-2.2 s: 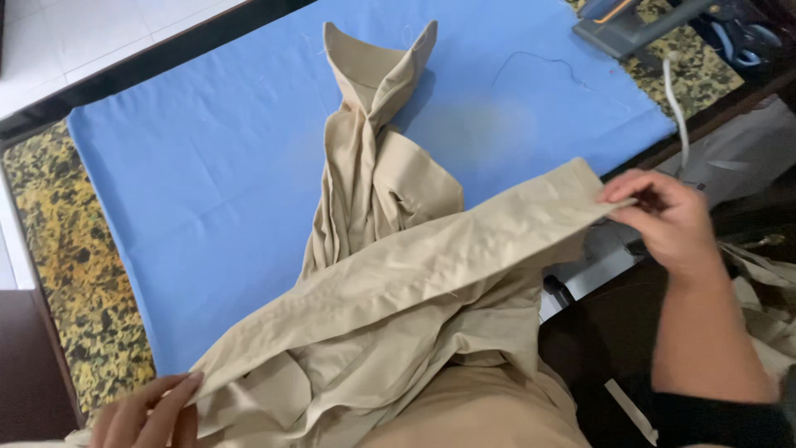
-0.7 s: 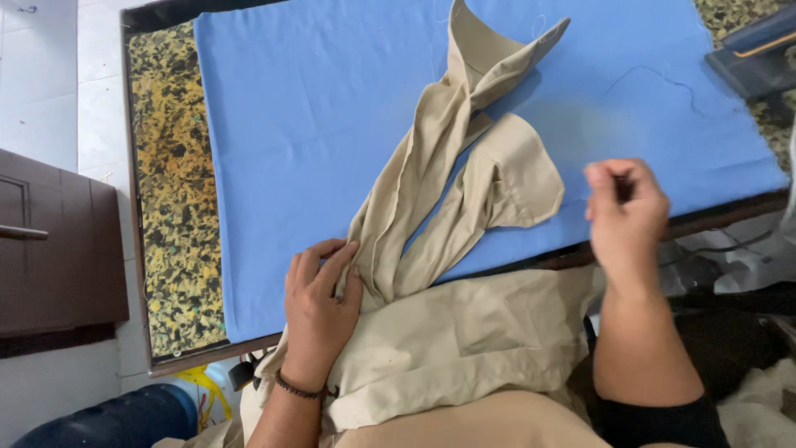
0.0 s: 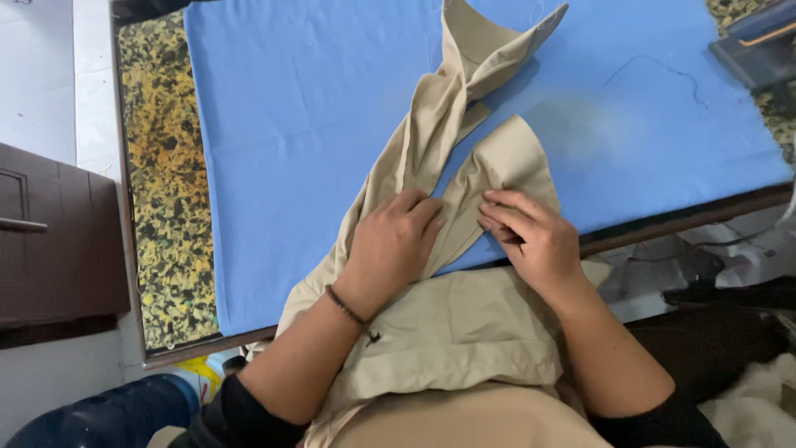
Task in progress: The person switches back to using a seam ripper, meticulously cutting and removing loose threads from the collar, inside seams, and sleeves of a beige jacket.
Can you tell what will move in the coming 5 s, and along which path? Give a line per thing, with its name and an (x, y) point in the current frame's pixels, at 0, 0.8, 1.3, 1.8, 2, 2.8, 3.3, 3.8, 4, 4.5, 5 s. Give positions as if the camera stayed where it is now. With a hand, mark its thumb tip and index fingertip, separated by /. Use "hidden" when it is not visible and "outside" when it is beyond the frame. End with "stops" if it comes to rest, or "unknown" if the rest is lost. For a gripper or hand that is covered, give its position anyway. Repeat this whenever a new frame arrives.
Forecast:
beige jacket: (423, 255) (417, 255) (425, 245) (441, 239) (443, 244) (396, 228) (399, 230) (405, 235) (407, 235) (393, 225) (406, 235)
black thread snips: hidden hidden hidden hidden hidden (467, 178) (435, 174) (439, 180) (439, 180) (501, 194) (532, 235)
left hand: (439, 217)/(439, 207) (352, 152)/(357, 156) (463, 232)/(475, 227) (478, 229)/(477, 195) (479, 228)/(477, 194) (380, 127)/(373, 135) (378, 196)/(391, 187) (396, 205)/(403, 185) (398, 206)/(405, 185) (429, 239)/(443, 227) (453, 267)/(480, 260)
right hand: (482, 216)/(480, 209) (482, 214)/(480, 206) (554, 186)/(563, 182) (561, 191)/(560, 198) (629, 191)/(637, 219) (424, 186)/(438, 180) (426, 181)/(430, 152) (438, 187)/(438, 168) (439, 186)/(439, 169) (464, 211)/(461, 172) (483, 245)/(499, 233)

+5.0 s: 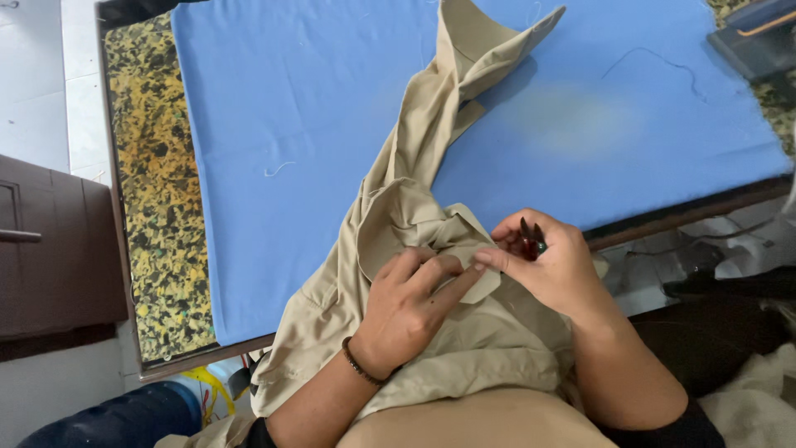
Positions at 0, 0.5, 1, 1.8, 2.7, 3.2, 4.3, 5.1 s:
beige jacket: (404, 243) (405, 252) (403, 248) (407, 254) (395, 259) stops
black thread snips: (532, 239) (559, 264) (530, 262) (528, 245) (508, 273) (490, 287) (495, 282) (484, 283)
left hand: (453, 276)/(480, 268) (454, 281)/(479, 272) (459, 281)/(484, 272) (475, 323)/(471, 317) (446, 289)/(434, 246) (445, 285)/(443, 255) (449, 277)/(432, 247) (444, 270)/(420, 238)
right hand: (482, 250)/(499, 238) (522, 251)/(527, 260) (510, 263)/(512, 244) (484, 251)/(495, 244) (498, 278)/(488, 241) (489, 292)/(485, 275) (482, 285)/(482, 269) (481, 284)/(480, 273)

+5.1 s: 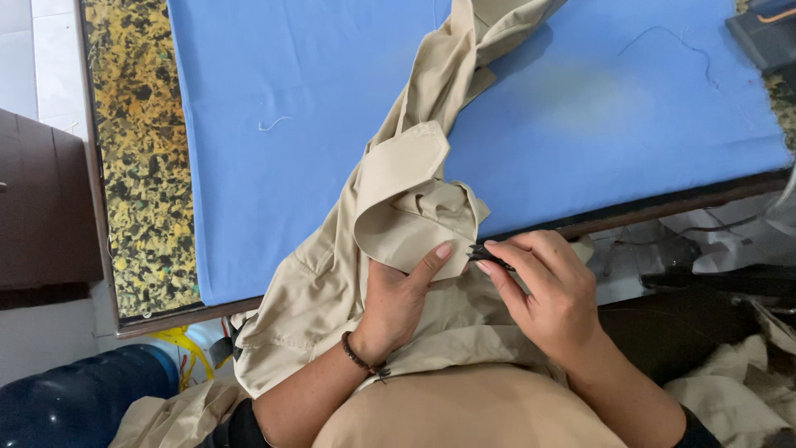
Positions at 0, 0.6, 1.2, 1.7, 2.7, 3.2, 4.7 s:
black thread snips: (490, 255) (487, 255) (495, 261) (485, 280) (500, 243) (515, 230) (482, 222)
left hand: (448, 241)/(424, 207) (448, 242)/(427, 211) (445, 240)/(430, 217) (381, 239)/(340, 217) (426, 232)/(434, 195) (432, 235)/(440, 210) (441, 237)/(448, 222)
right hand: (487, 256)/(488, 244) (484, 255)/(486, 246) (475, 264)/(487, 242) (443, 282)/(450, 275) (452, 235)/(462, 202) (470, 217)/(473, 221) (479, 224)/(484, 206)

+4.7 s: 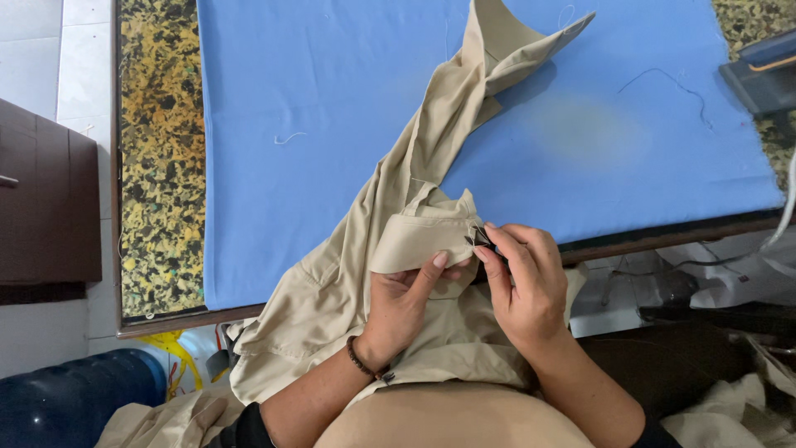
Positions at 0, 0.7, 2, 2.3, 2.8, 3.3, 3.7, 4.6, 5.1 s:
black thread snips: (485, 243) (490, 238) (517, 250) (594, 223) (489, 243) (481, 235) (477, 236) (470, 238) (469, 240)
left hand: (445, 255)/(452, 241) (445, 251)/(455, 245) (441, 262)/(452, 257) (441, 257)/(449, 253) (445, 260)/(452, 252) (433, 255)/(449, 247) (428, 255)/(444, 241) (437, 254)/(455, 241) (438, 257)/(454, 238)
right hand: (482, 244)/(487, 227) (484, 237)/(490, 223) (461, 245)/(488, 220) (574, 196)/(547, 240) (483, 245)/(490, 221) (485, 239)/(486, 227) (483, 240)/(485, 225) (469, 240)/(473, 222) (464, 247)/(471, 228)

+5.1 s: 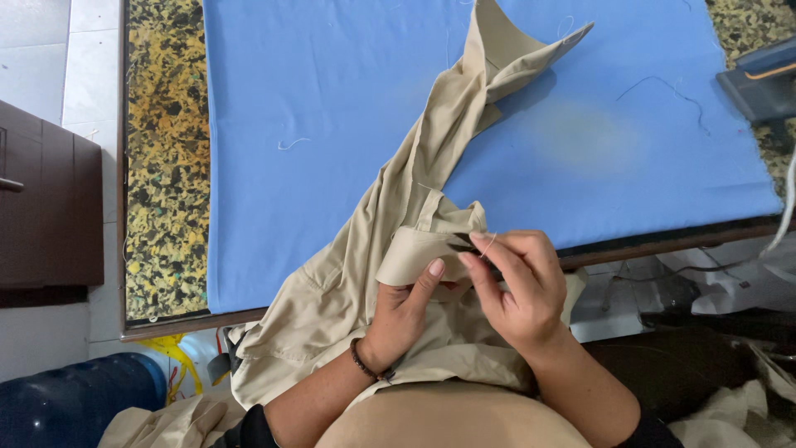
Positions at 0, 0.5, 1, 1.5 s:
black thread snips: (470, 244) (581, 237) (560, 245) (505, 233)
right hand: (465, 251)/(473, 232) (554, 223)/(541, 266) (525, 224)/(509, 247) (518, 241)/(504, 203)

